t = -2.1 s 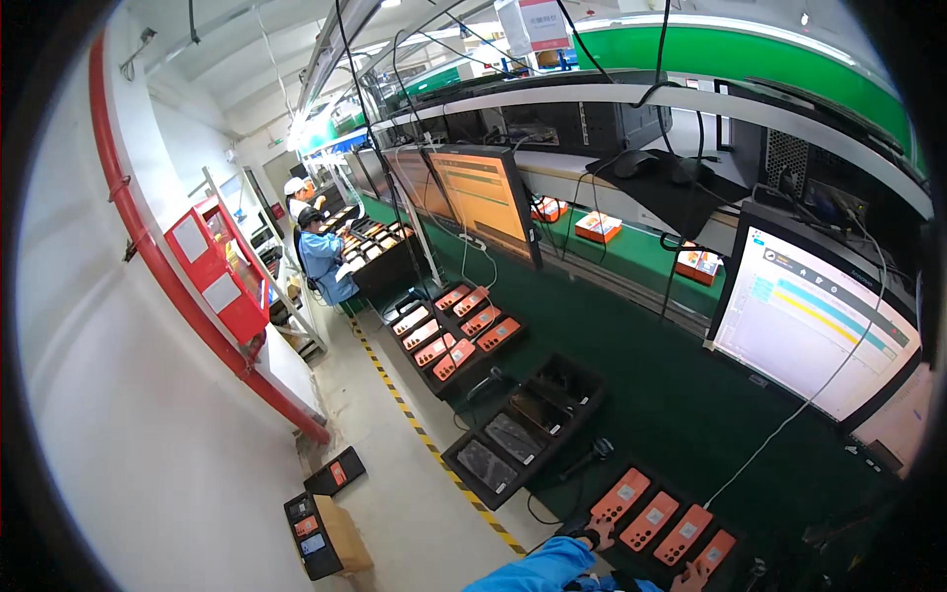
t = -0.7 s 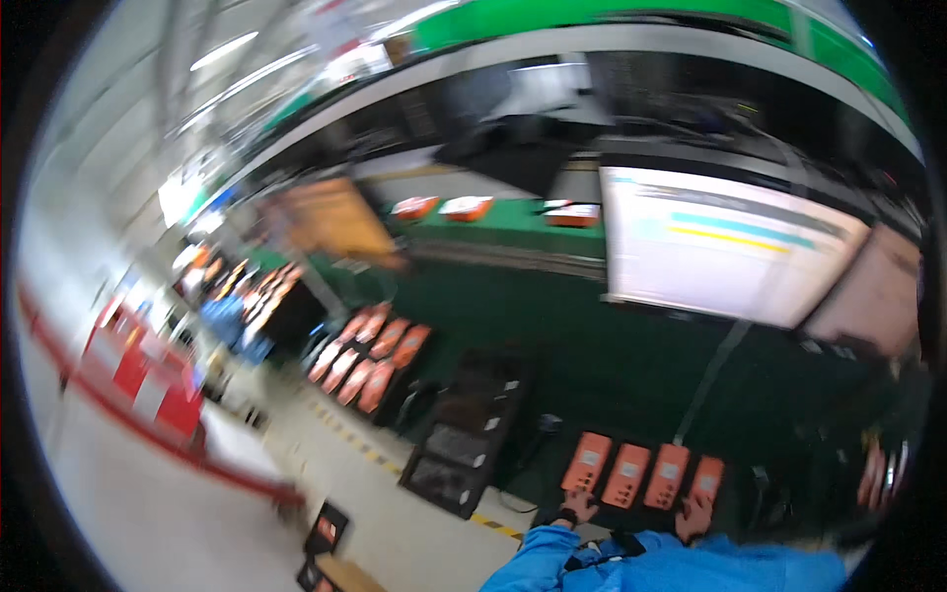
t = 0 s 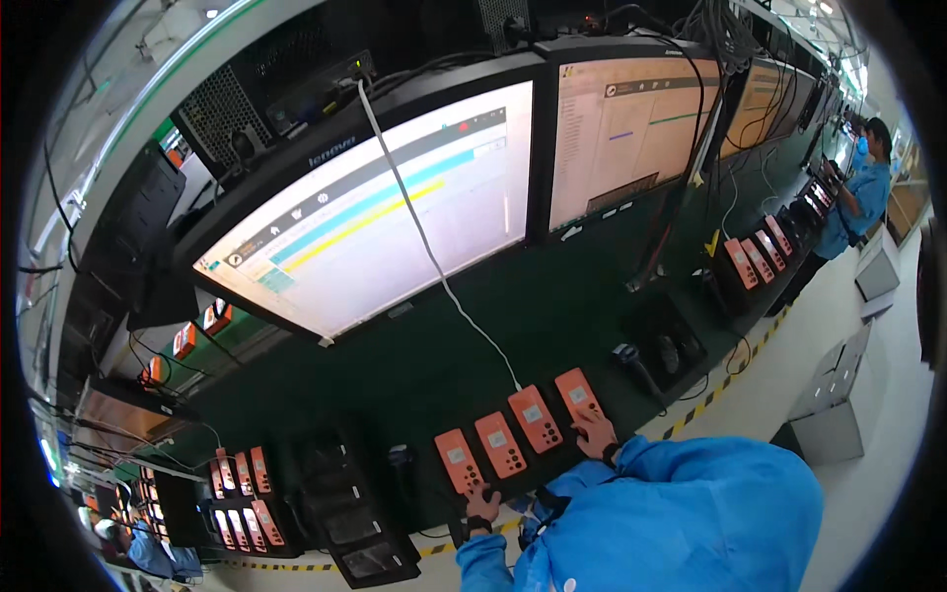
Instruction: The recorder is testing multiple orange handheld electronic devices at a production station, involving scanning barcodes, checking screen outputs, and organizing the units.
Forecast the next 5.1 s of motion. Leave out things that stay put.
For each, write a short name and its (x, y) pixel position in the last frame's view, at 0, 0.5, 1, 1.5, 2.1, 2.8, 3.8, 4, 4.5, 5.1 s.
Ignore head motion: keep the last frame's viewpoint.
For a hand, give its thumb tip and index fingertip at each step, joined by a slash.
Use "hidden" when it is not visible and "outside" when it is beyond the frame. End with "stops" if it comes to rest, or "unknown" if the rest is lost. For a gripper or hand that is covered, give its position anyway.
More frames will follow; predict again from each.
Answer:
white USB cable: (434, 262) (434, 262) (434, 262) (434, 262) (423, 223) (421, 294) (459, 266) (505, 244) (430, 248) (425, 253)
black barcode scanner: (401, 466) (401, 466) (401, 466) (401, 466) (401, 466) (401, 466) (514, 456) (548, 429) (566, 425) (569, 424)
left hand: (499, 495)/(486, 486) (500, 492)/(487, 487) (494, 490)/(484, 483) (494, 488)/(484, 483) (482, 492)/(470, 488) (433, 497)/(422, 492) (528, 462)/(523, 465) (560, 440)/(551, 442) (576, 433)/(560, 433) (582, 434)/(565, 435)
right hand: (580, 439)/(576, 426) (579, 440)/(574, 427) (576, 437)/(572, 424) (574, 439)/(570, 426) (516, 387)/(522, 382) (556, 403)/(558, 403) (567, 407)/(578, 393) (575, 392)/(583, 392) (579, 392)/(574, 393) (580, 399)/(579, 391)

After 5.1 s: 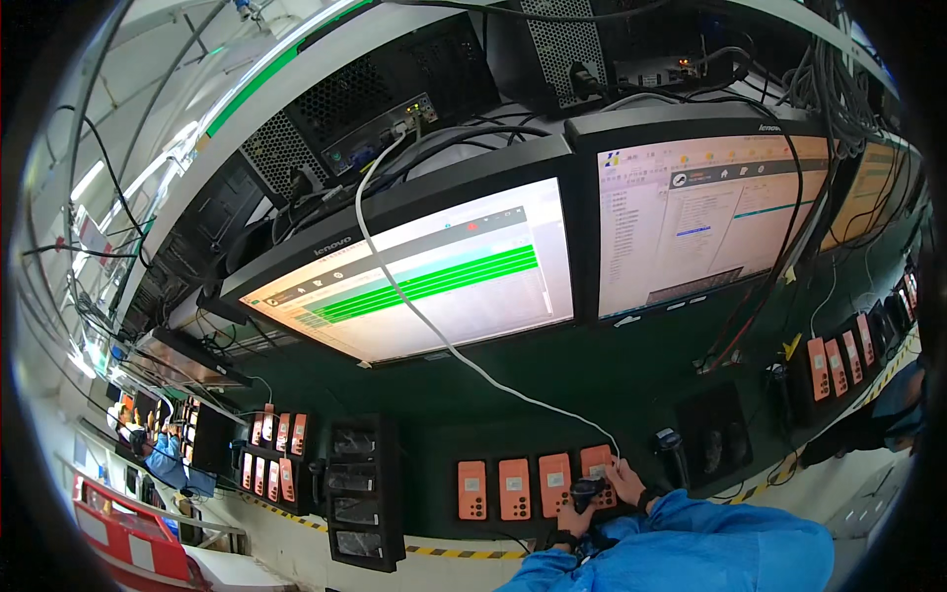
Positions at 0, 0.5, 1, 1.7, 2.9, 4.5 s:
white USB cable: (436, 334) (437, 331) (442, 331) (561, 301) (406, 357) (495, 396)
black barcode scanner: (584, 493) (582, 493) (584, 493) (414, 477) stops
orange phone: (598, 471) (598, 471) (598, 471) (586, 479) (602, 492) (582, 465)
left hand: (595, 504)/(581, 499) (594, 502)/(581, 499) (594, 504)/(581, 498) (420, 489)/(405, 477) (599, 494)/(600, 484) outside
right hand: (607, 470)/(611, 461) (607, 470)/(612, 468) (608, 470)/(611, 462) (601, 461)/(613, 459) (614, 480)/(611, 477) (405, 586)/(411, 580)

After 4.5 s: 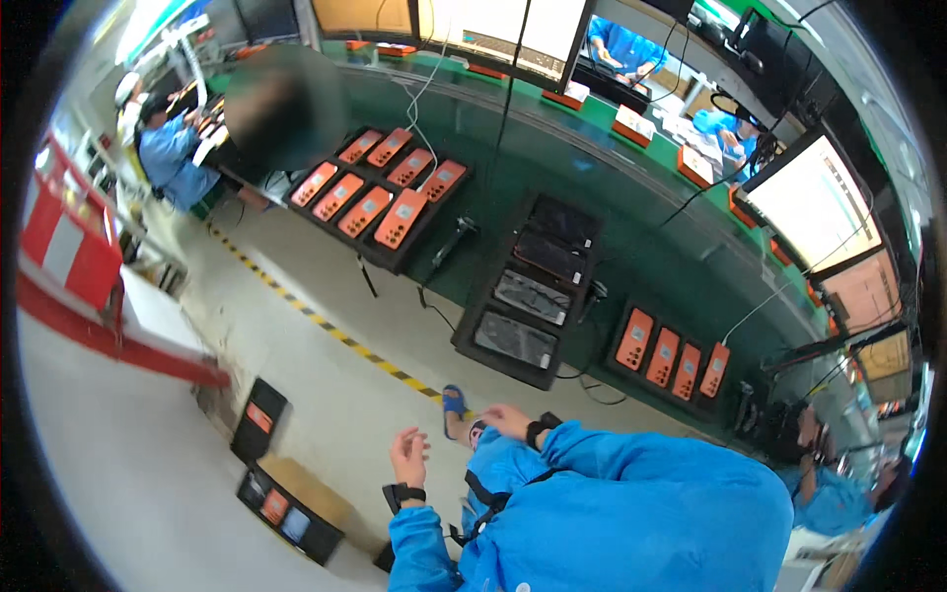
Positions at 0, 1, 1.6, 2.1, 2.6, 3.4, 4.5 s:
white USB cable: (416, 101) (416, 101) (471, 77) (421, 112) (441, 100) (371, 51) (366, 42)
black tray of orange phones: (402, 163) (402, 163) (402, 163) (402, 163) (401, 172) (481, 131) (481, 131)
orange phone: (389, 147) (389, 147) (384, 137) (364, 115) (394, 58) stops
left hand: (420, 441)/(417, 431) (286, 228)/(290, 229) (250, 247)/(252, 247) (258, 222)/(261, 223) (254, 236)/(256, 237) (311, 174)/(309, 171) (288, 184)/(284, 188)
right hand: (487, 421)/(488, 416) (346, 205)/(345, 214) (414, 136)/(420, 142) (405, 137)/(407, 142) (389, 182)/(397, 180) (343, 187)/(332, 191) (325, 176)/(331, 183)

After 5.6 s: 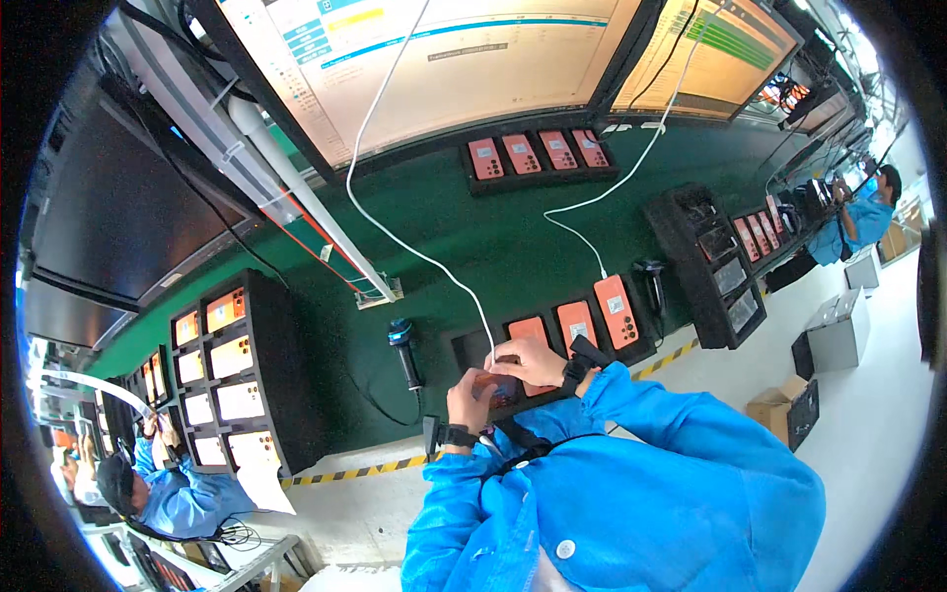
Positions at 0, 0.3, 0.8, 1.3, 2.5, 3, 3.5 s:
white USB cable: (355, 200) (362, 173) (430, 111) stops
white USB cable: (621, 182) (621, 182) (597, 187) (589, 206) (626, 212) (640, 186) (620, 209)
black barcode scanner: (653, 283) (653, 283) (653, 283) (653, 283) (614, 337) (610, 339) (606, 335)
orange phone: (499, 389) (501, 396) (483, 347) (491, 341) (479, 349) stops
left hand: (494, 387)/(487, 378) (491, 391)/(483, 384) (479, 344)/(456, 325) (522, 380)/(519, 372) (588, 353)/(586, 346) (569, 353)/(558, 330) (564, 356)/(557, 335)
right hand: (495, 372)/(493, 369) (496, 379)/(492, 372) (600, 273)/(608, 268) (628, 282)/(635, 280) (614, 358)/(630, 326) (609, 361)/(616, 341) (605, 355)/(614, 341)

